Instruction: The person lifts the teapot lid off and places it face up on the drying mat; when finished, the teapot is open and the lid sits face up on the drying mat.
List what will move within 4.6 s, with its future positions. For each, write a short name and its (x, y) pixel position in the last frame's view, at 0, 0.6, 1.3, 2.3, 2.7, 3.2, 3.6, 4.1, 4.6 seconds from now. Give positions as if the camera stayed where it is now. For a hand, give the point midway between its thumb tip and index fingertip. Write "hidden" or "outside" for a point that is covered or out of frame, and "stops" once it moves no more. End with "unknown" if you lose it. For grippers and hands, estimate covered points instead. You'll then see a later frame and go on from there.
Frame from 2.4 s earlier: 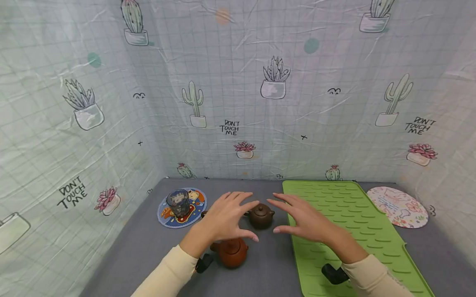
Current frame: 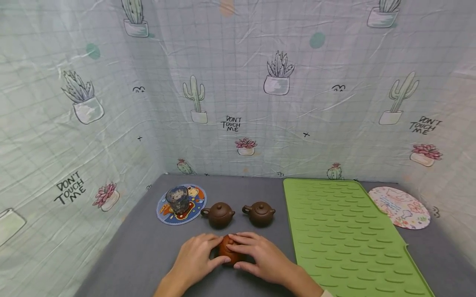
red-orange clay teapot lid: (231, 244) (231, 243) (232, 240) (250, 244) (264, 244) (298, 233) (316, 234) (313, 256) (313, 268)
right hand: (228, 257) (229, 255) (232, 248) (246, 251) (262, 249) (297, 240) (316, 242) (312, 262) (311, 275)

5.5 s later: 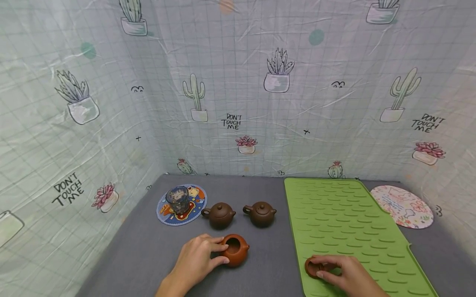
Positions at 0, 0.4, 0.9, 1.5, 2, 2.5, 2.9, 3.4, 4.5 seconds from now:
right hand: (313, 270) (312, 270) (311, 271) (312, 272) (311, 272) (311, 272) (312, 269) (314, 263) (277, 221)

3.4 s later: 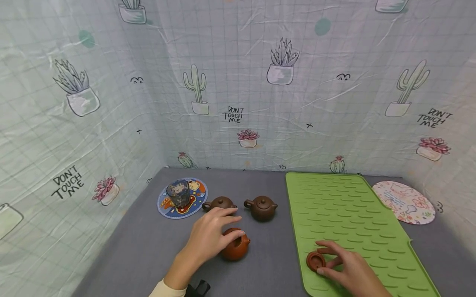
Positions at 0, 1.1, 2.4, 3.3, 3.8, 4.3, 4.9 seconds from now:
left hand: (242, 227) (258, 209) (258, 210) stops
right hand: (314, 259) (278, 216) (262, 209) (265, 204) (267, 201) (269, 203) (268, 205)

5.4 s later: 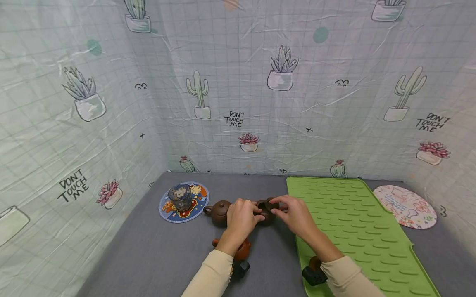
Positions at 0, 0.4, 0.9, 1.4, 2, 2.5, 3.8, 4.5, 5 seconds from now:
dark brown clay teapot lid: (272, 205) (283, 202) (298, 210) (304, 222) (305, 226) stops
right hand: (269, 209) (281, 208) (297, 215) (303, 227) (305, 232) stops

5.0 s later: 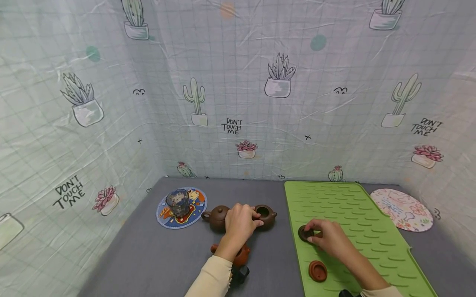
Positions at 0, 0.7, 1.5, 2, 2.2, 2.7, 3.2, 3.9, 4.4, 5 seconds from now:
left hand: (261, 219) (260, 220) (253, 212) (237, 210) (230, 211) (214, 214) (211, 215) (212, 220) stops
right hand: (305, 238) (305, 238) (306, 232) (289, 216) (273, 212) (242, 210) (219, 214) (213, 224) (216, 222) (217, 219)

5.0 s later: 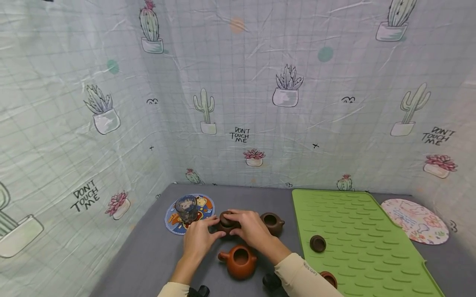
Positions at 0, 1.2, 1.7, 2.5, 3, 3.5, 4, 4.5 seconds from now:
dark brown clay teapot lid: (228, 219) (231, 213) (232, 214) (238, 212) (253, 203) (273, 198) (299, 197) (313, 204)
right hand: (225, 224) (228, 215) (231, 210) (235, 212) (251, 206) (271, 202) (297, 201) (312, 208)

